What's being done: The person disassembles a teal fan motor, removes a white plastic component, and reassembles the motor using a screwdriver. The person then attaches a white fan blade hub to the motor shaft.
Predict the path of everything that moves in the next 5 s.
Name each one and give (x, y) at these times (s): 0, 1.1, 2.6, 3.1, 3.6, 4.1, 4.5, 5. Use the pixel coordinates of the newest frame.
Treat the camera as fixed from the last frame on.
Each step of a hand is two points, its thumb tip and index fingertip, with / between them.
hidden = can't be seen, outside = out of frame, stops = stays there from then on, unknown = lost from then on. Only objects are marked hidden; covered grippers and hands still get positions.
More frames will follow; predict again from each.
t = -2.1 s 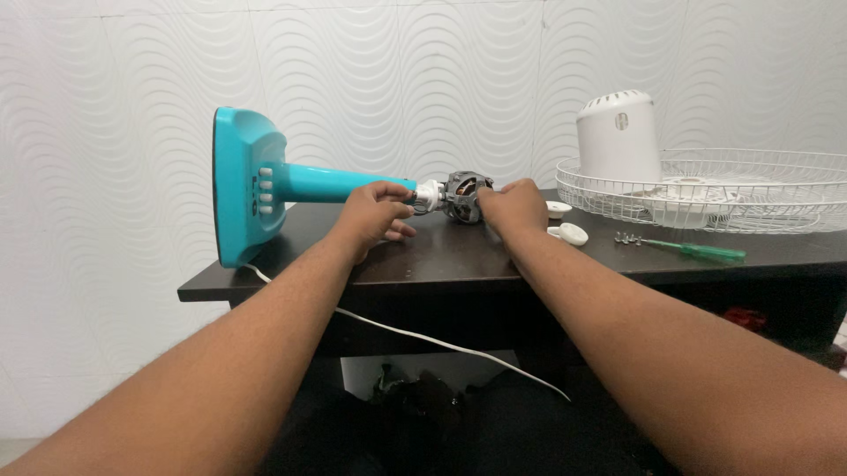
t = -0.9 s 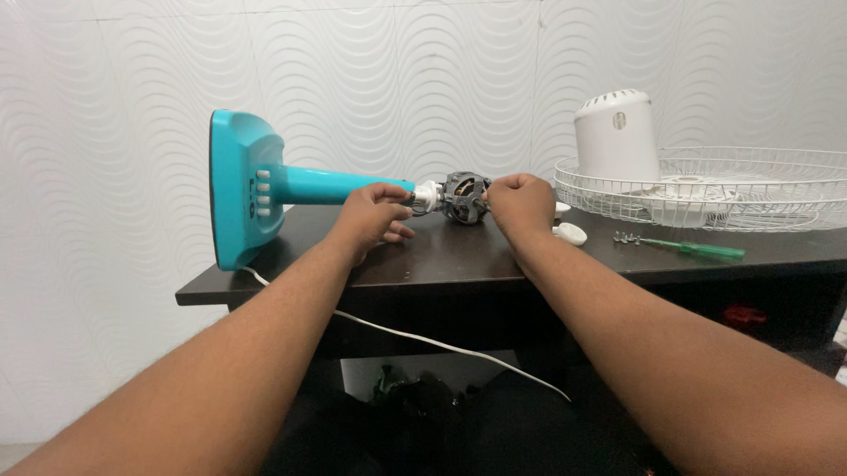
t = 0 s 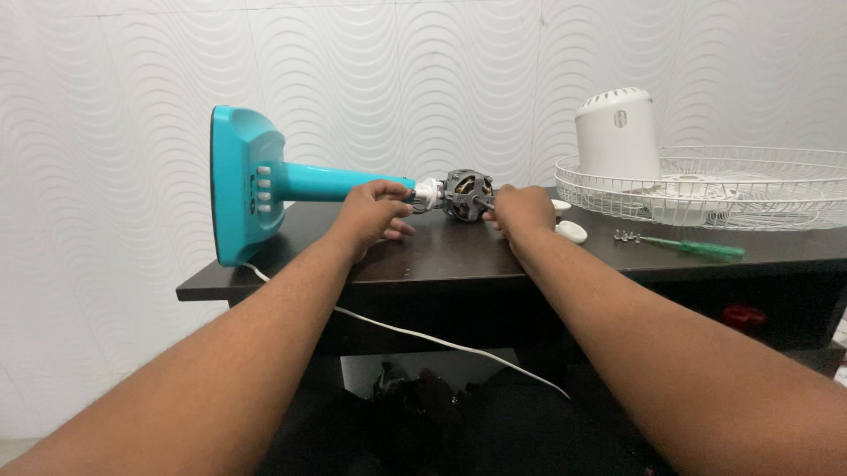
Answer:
right hand: (507, 189)/(496, 211) (509, 187)/(504, 196) (511, 193)/(501, 202) (507, 190)/(496, 209) (513, 172)/(507, 172) (523, 185)/(515, 198) (516, 183)/(511, 195) (514, 188)/(506, 198)

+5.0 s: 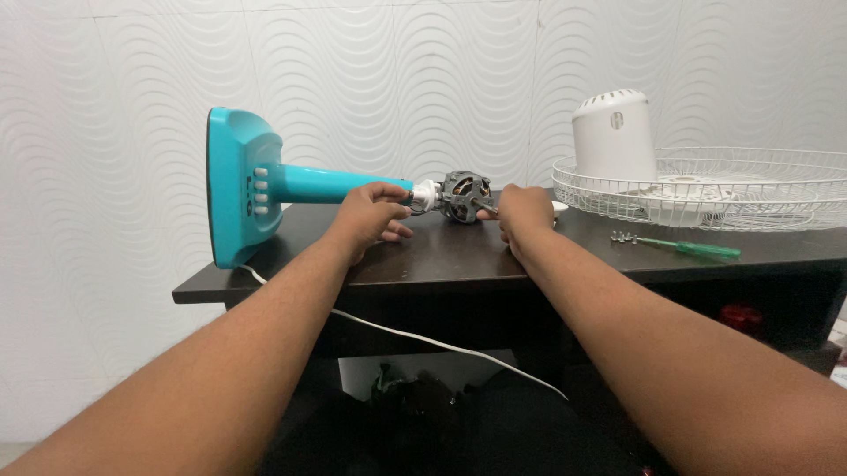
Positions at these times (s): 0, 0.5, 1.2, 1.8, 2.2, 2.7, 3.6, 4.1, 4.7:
right hand: (511, 190)/(503, 201) (513, 191)/(502, 206) (511, 200)/(501, 205) (509, 200)/(496, 204) (514, 197)/(506, 199) (504, 201)/(492, 207) (494, 199)/(486, 224) (480, 204)/(486, 226) (479, 199)/(488, 227)

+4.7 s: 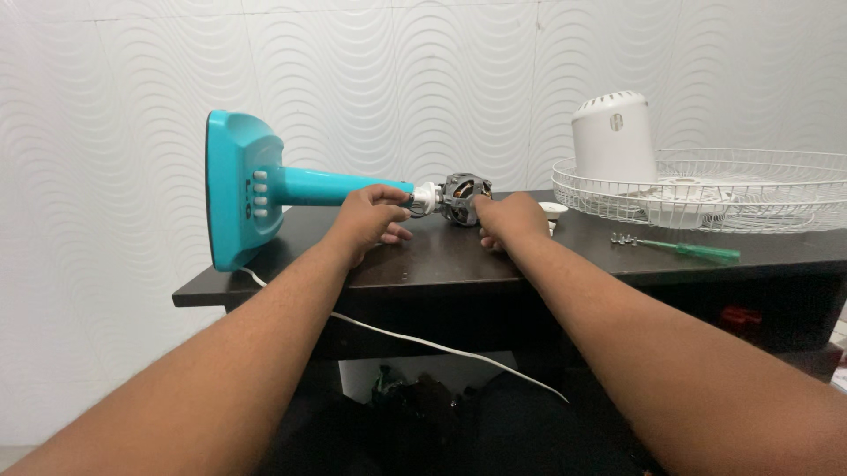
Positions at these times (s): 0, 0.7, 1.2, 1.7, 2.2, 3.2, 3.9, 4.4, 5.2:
left hand: (406, 214)/(407, 198) (406, 213)/(405, 198) (404, 213)/(403, 198) (406, 212)/(405, 197) (406, 212)/(405, 199) (407, 217)/(406, 197) (415, 217)/(413, 197) (410, 205)/(410, 190) (396, 194)/(394, 180)
right hand: (480, 201)/(489, 228) (480, 200)/(490, 224) (486, 216)/(489, 233) (490, 204)/(482, 225) (480, 211)/(490, 219) (482, 207)/(486, 229) (486, 207)/(489, 226) (490, 226)/(493, 235) (484, 220)/(487, 218)

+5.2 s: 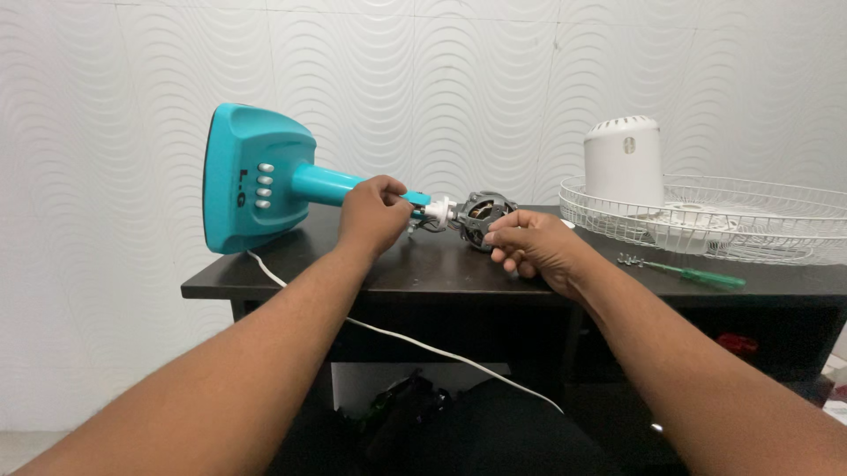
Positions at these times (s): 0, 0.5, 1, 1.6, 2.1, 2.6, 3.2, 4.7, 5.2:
teal fan body with exposed motor: (330, 186) (320, 185) (341, 188) (371, 184) (378, 187) (375, 182) (379, 189) stops
left hand: (404, 204)/(402, 191) (374, 180)/(276, 187) (380, 190)/(313, 200) (434, 183)/(421, 208) (485, 248)/(444, 240) (447, 239)/(421, 211) (419, 245)/(413, 221) stops
right hand: (490, 236)/(493, 233) (470, 258)/(481, 252) (447, 267)/(462, 264) (390, 274)/(405, 289) (386, 270)/(387, 272) (486, 215)/(468, 242) (486, 250)/(497, 271) (479, 259)/(493, 278) (480, 261)/(495, 278)

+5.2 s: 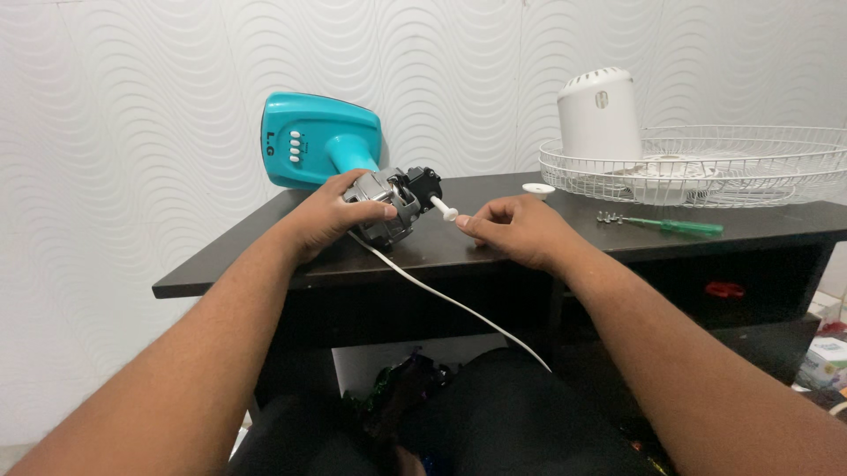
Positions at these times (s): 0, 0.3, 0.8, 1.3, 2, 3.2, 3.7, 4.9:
teal fan body with exposed motor: (351, 157) (351, 157) (363, 157) (395, 166) (384, 172) (388, 163) (387, 165) (409, 172)
round white plastic gear: (526, 205) (526, 205) (526, 205) (526, 205) (526, 205) (526, 205) (526, 205) (522, 174)
left hand: (392, 212)/(388, 187) (392, 213)/(388, 188) (380, 219)/(380, 180) (343, 232)/(370, 185) (287, 237)/(351, 196) (389, 237)/(334, 176) (318, 247)/(295, 187) (269, 243)/(282, 191)
right hand: (458, 225)/(476, 243) (457, 225)/(475, 242) (458, 222)/(476, 242) (457, 226)/(473, 245) (468, 231)/(478, 245) (492, 195)/(489, 215) (532, 190)/(531, 194) (520, 175)/(532, 180)

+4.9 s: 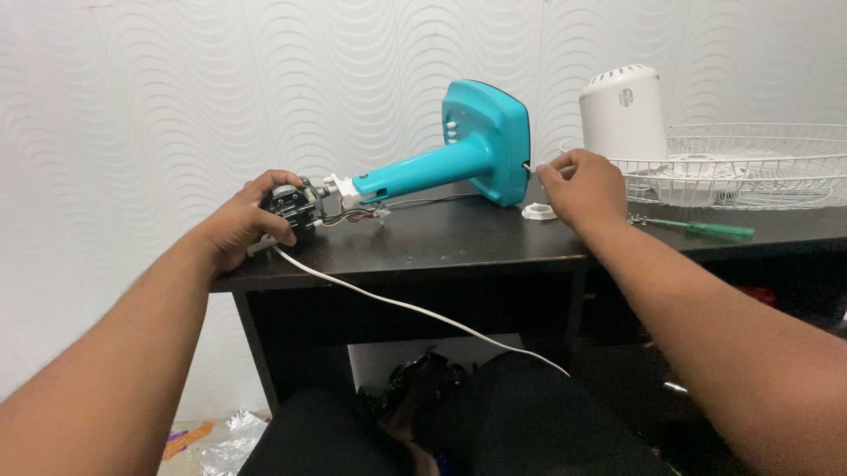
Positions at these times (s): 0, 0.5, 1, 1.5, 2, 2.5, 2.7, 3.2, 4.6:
round white plastic gear: (543, 171) (340, 187) (330, 197) (319, 200) (323, 203) (318, 200) (323, 211) (318, 256) (339, 209)
right hand: (540, 171)/(553, 176) (344, 179)/(341, 187) (334, 199)/(338, 200) (324, 211)/(333, 205) (337, 194)/(336, 195) (328, 208)/(325, 208) (328, 213)/(329, 204) (319, 210)/(326, 208) (341, 198)/(340, 202)

